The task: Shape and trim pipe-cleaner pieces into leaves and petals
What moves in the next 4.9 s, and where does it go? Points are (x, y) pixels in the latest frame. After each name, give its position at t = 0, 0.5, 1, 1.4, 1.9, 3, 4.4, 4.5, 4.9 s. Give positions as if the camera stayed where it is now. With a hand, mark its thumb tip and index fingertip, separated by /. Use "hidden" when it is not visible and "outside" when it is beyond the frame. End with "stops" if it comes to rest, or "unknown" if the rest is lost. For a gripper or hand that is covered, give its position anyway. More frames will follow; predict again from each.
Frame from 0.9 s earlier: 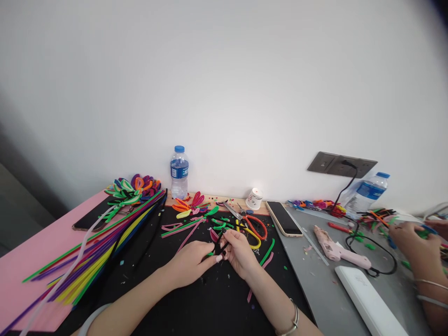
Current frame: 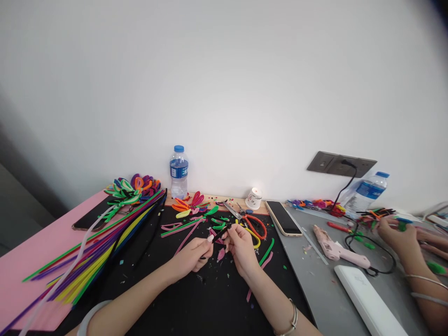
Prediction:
left hand: (213, 236)/(204, 256) (211, 230)/(202, 251) (211, 233)/(202, 251) (212, 233)/(200, 251) (210, 232)/(199, 246) (215, 238)/(211, 251) (213, 241)/(204, 249) (213, 243)/(204, 251) (213, 246)/(201, 253)
right hand: (228, 226)/(228, 234) (229, 225)/(231, 238) (230, 224)/(231, 237) (230, 224)/(232, 236) (232, 223)/(231, 232) (225, 231)/(225, 229) (216, 238)/(218, 239) (214, 241)/(219, 242) (214, 243)/(220, 242)

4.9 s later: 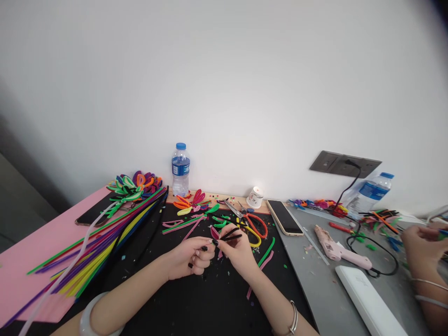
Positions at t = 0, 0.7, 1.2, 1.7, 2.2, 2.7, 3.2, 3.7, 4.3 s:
black and green twisted pipe-cleaner piece: (217, 242) (216, 241) (219, 240) (220, 240) (217, 230) (216, 234) (216, 239) (216, 246) (214, 248)
left hand: (214, 244)/(202, 250) (213, 243)/(201, 251) (217, 236)/(217, 249) (219, 241)/(214, 254) (214, 231)/(206, 240) (213, 232)/(208, 240) (214, 237)/(207, 245) (215, 242)/(208, 250) (213, 247)/(206, 252)
right hand: (215, 241)/(221, 240) (214, 240)/(219, 242) (219, 234)/(225, 243) (218, 235)/(225, 245) (230, 225)/(231, 227) (222, 233)/(220, 237) (216, 242)/(218, 240) (215, 247)/(219, 242) (215, 250)/(219, 248)

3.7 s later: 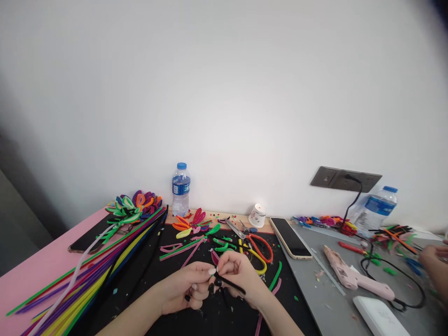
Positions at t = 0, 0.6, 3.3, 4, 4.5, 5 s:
black and green twisted pipe-cleaner piece: (217, 275) (215, 277) (217, 260) (217, 270) stops
right hand: (216, 278)/(220, 270) (216, 281)/(220, 277) (220, 264)/(221, 263) (213, 273)/(216, 272) (217, 268)/(216, 274) (216, 267)/(220, 277)

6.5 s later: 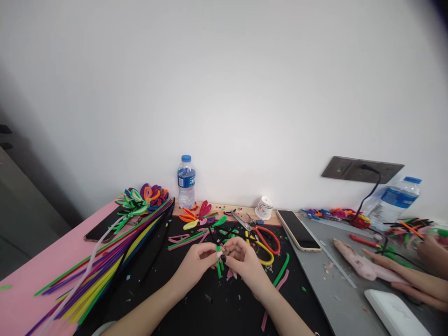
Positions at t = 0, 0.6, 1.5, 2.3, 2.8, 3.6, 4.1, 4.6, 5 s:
black and green twisted pipe-cleaner piece: (220, 256) (219, 255) (215, 253) (214, 251) (214, 252) (218, 255) (221, 265) (221, 268) (218, 263)
left hand: (224, 252)/(222, 261) (223, 251)/(217, 258) (217, 242)/(213, 250) (217, 243)/(215, 247) (219, 245)/(217, 244) (216, 246)/(222, 250) (224, 258)/(218, 262) (227, 263)/(221, 273) (225, 257)/(217, 265)
right hand: (222, 258)/(226, 250) (222, 260)/(226, 260) (221, 257)/(227, 272) (222, 257)/(227, 268) (226, 251)/(229, 265) (229, 249)/(233, 261) (229, 251)/(233, 263) (228, 253)/(231, 263) (230, 245)/(230, 256)

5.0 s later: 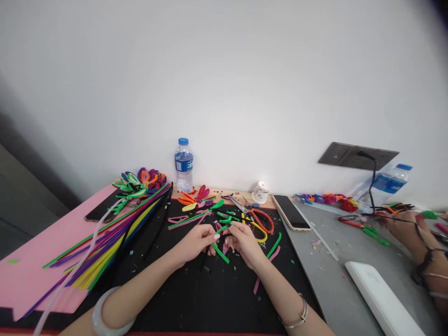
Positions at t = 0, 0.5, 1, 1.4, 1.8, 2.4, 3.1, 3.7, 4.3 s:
black and green twisted pipe-cleaner piece: (216, 240) (216, 232) (213, 226) (211, 221) (212, 222) (215, 225) (213, 223) (207, 218) (206, 220)
left hand: (223, 235)/(215, 242) (220, 229)/(213, 235) (215, 222)/(210, 228) (214, 220)/(210, 227) (213, 221)/(211, 228) (217, 224)/(211, 230) (215, 222)/(210, 229) (209, 216)/(204, 223) (209, 216)/(203, 221)
right hand: (228, 225)/(227, 234) (230, 223)/(231, 230) (234, 224)/(234, 226) (217, 245)/(210, 237) (225, 235)/(216, 233) (233, 225)/(234, 232) (233, 222)/(234, 229) (253, 222)/(251, 214) (256, 224)/(256, 220)

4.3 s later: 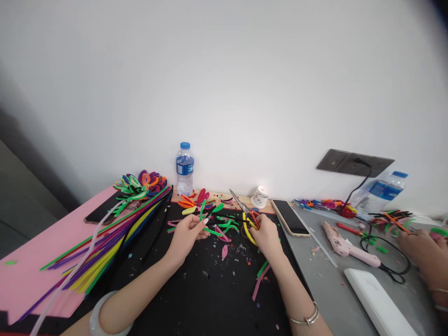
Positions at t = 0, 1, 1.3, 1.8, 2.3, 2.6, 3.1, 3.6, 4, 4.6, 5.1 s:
black and green twisted pipe-cleaner piece: (206, 223) (201, 218) (200, 218) (201, 218) (203, 220) (200, 217) (199, 218) (201, 218) (208, 225) (213, 233) (218, 243)
scissors with red and yellow handles: (248, 217) (240, 224) (238, 226) (237, 227) (238, 227) (237, 228) (237, 229) (241, 225) (250, 222) (254, 225) (254, 225)
left hand: (209, 220)/(202, 225) (205, 216)/(196, 220) (205, 217)/(195, 222) (205, 217)/(196, 221) (206, 220)/(197, 223) (206, 216)/(199, 219) (205, 217)/(195, 221) (205, 217)/(195, 221) (214, 224)/(204, 226) (219, 232)/(210, 235) (223, 242)/(216, 247)
right hand: (255, 229)/(255, 225) (237, 232)/(243, 225) (237, 232)/(242, 227) (236, 233)/(241, 229) (236, 233)/(241, 231) (234, 234)/(241, 232) (237, 235)/(241, 237) (241, 231)/(244, 232) (253, 227)/(256, 223) (229, 236)/(228, 245) (236, 228)/(234, 231)

